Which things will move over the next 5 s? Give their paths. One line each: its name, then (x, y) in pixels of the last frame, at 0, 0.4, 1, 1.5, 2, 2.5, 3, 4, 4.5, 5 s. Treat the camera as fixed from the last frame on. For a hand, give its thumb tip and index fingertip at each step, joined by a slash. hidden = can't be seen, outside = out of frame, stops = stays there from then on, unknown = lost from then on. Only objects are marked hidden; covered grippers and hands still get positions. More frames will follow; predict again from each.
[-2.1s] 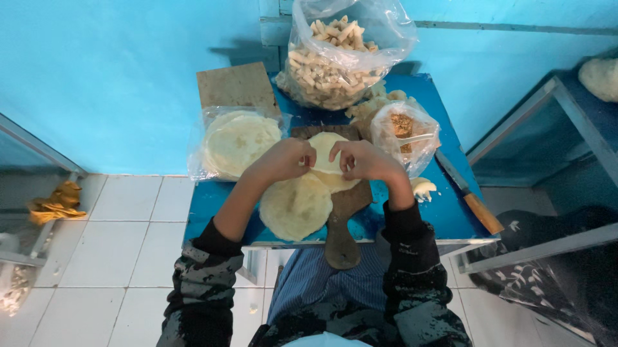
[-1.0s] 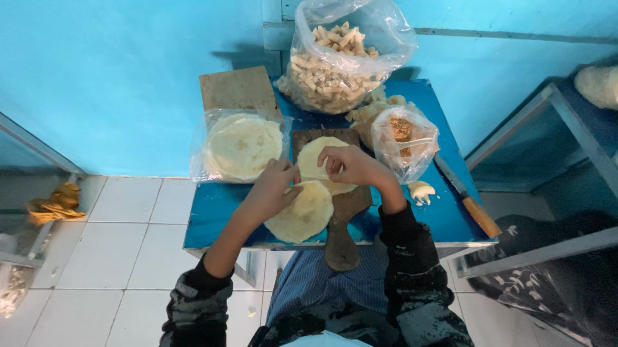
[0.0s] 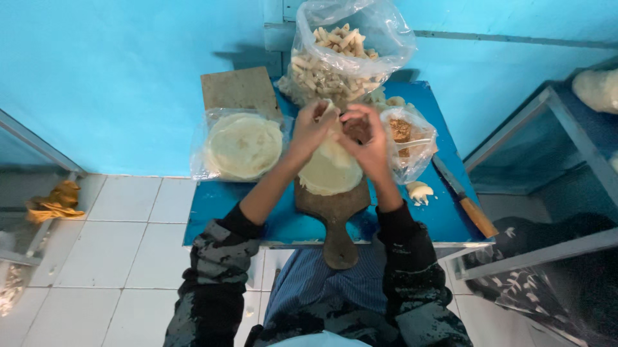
left hand: (334, 110)/(332, 109) (328, 125)/(329, 119) (335, 129)/(333, 110) (332, 132)/(325, 128) (345, 136)/(333, 132) (331, 127)/(333, 128) (319, 120)/(318, 125) (324, 130)/(320, 131) (322, 126)/(318, 125) (330, 135)/(325, 127)
right hand: (337, 134)/(353, 108) (334, 132)/(355, 104) (354, 129)/(365, 101) (352, 129)/(357, 106) (351, 127)/(360, 110) (354, 125)/(360, 111) (348, 129)/(360, 112) (343, 130)/(353, 110) (346, 128)/(358, 109) (331, 139)/(346, 107)

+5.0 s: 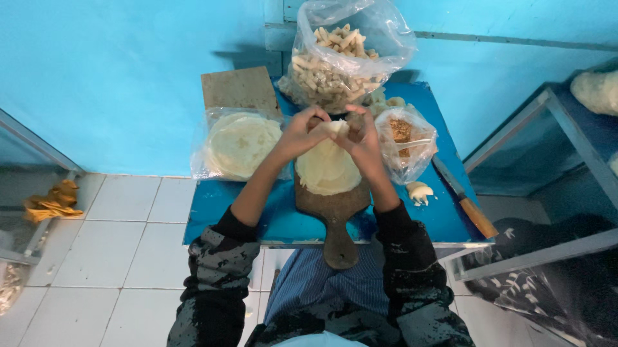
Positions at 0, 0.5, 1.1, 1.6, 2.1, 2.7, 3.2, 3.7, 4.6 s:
round pale pastry wrapper: (330, 144) (326, 128) (330, 140) (319, 137) (329, 126) (363, 136) (338, 160) (339, 162) (332, 158)
round pale pastry wrapper: hidden hidden hidden hidden hidden (260, 123) (287, 169) (286, 169) hidden
left hand: (331, 134)/(326, 125) (308, 107)/(307, 114) (321, 117)/(317, 121) (328, 125)/(322, 116) (308, 107)/(307, 109) (261, 89)/(266, 96) (335, 161)/(328, 149) (334, 156)/(320, 149) (309, 169)/(312, 167)
right hand: (331, 138)/(347, 105) (343, 132)/(356, 108) (339, 134)/(358, 102) (330, 138)/(341, 106) (358, 124)/(369, 104) (370, 127)/(382, 103) (355, 139)/(363, 115) (359, 136)/(363, 109) (352, 179)/(343, 167)

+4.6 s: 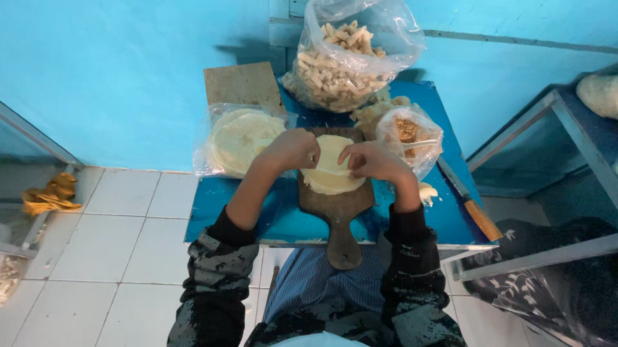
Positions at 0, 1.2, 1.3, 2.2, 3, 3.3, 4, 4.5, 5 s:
round pale pastry wrapper: (332, 155) (333, 172) stops
left hand: (309, 166)/(312, 164) (325, 123)/(323, 124) (322, 117)/(320, 117) (338, 128)/(332, 126) (336, 128)/(332, 124) (331, 129)/(334, 129) (328, 124)/(330, 126) (344, 134)/(332, 126) (322, 117)/(324, 122)
right hand: (353, 177)/(343, 165) (357, 126)/(374, 101) (358, 126)/(372, 101) (352, 127)/(361, 106) (354, 127)/(361, 104) (338, 135)/(354, 108) (343, 131)/(359, 106) (346, 132)/(360, 109) (354, 129)/(366, 108)

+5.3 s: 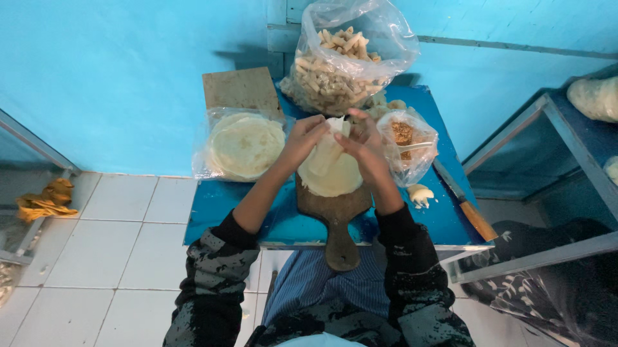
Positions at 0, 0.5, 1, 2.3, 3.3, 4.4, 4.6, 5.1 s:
round pale pastry wrapper: (327, 147) (334, 148) (331, 147) (328, 141) (367, 128) (327, 151) (328, 164) (328, 167)
round pale pastry wrapper: hidden hidden hidden hidden (279, 113) (241, 140) stops
left hand: (329, 126)/(328, 131) (326, 130)/(319, 137) (333, 135)/(322, 128) (323, 119)/(315, 128) (255, 91)/(258, 90) (319, 140)/(312, 142) (319, 147)/(312, 146) (315, 152)/(313, 141)
right hand: (337, 137)/(350, 111) (340, 139)/(352, 110) (335, 137)/(348, 107) (344, 135)/(350, 108) (386, 119)/(404, 105) (343, 148)/(345, 116) (342, 155)/(342, 124) (346, 155)/(345, 129)

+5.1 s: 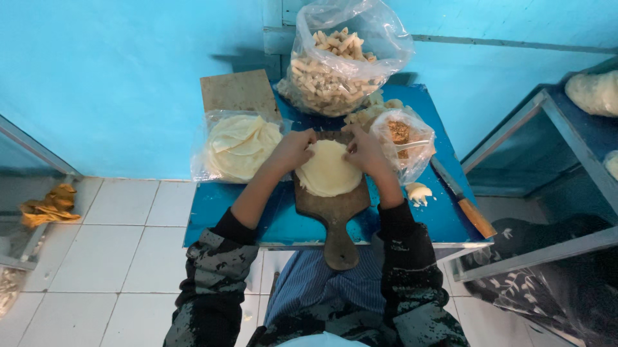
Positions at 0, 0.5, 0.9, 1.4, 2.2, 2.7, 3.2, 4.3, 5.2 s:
round pale pastry wrapper: (242, 142) (242, 142) (242, 142) (242, 142) (275, 112) (325, 142) (335, 160) (329, 154) (330, 167)
left hand: (315, 153)/(313, 142) (313, 159)/(312, 138) (314, 157)/(310, 142) (307, 143)/(311, 133) (277, 112)/(272, 113) (318, 127)/(311, 125) (334, 156)/(330, 145) (309, 157)/(315, 153) (308, 185)/(311, 179)
right hand: (346, 156)/(344, 129) (345, 156)/(346, 130) (342, 153)/(341, 129) (338, 147)/(339, 124) (327, 141)/(336, 113) (341, 133)/(350, 105) (352, 138)/(358, 105) (351, 162)/(343, 144) (344, 150)/(343, 134)

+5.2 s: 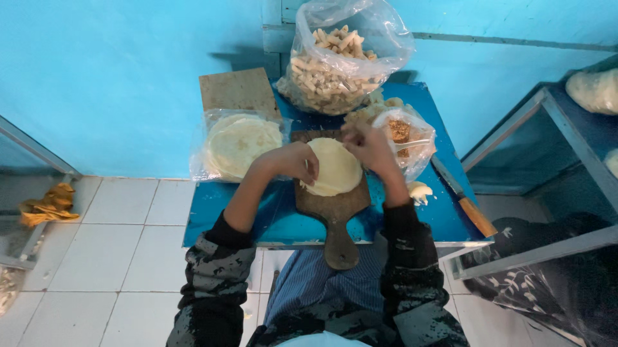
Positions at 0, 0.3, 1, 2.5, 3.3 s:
round pale pastry wrapper: (242, 146) (242, 146) (242, 146) (257, 106) (327, 135)
left hand: (309, 184)/(311, 177) (317, 161)/(316, 156) (275, 109)/(273, 106) (244, 94)/(246, 94) (324, 132)/(322, 126)
right hand: (344, 148)/(344, 132) (339, 146)/(334, 129) (336, 145)/(332, 122) (322, 154)/(322, 131) (332, 137)/(341, 116)

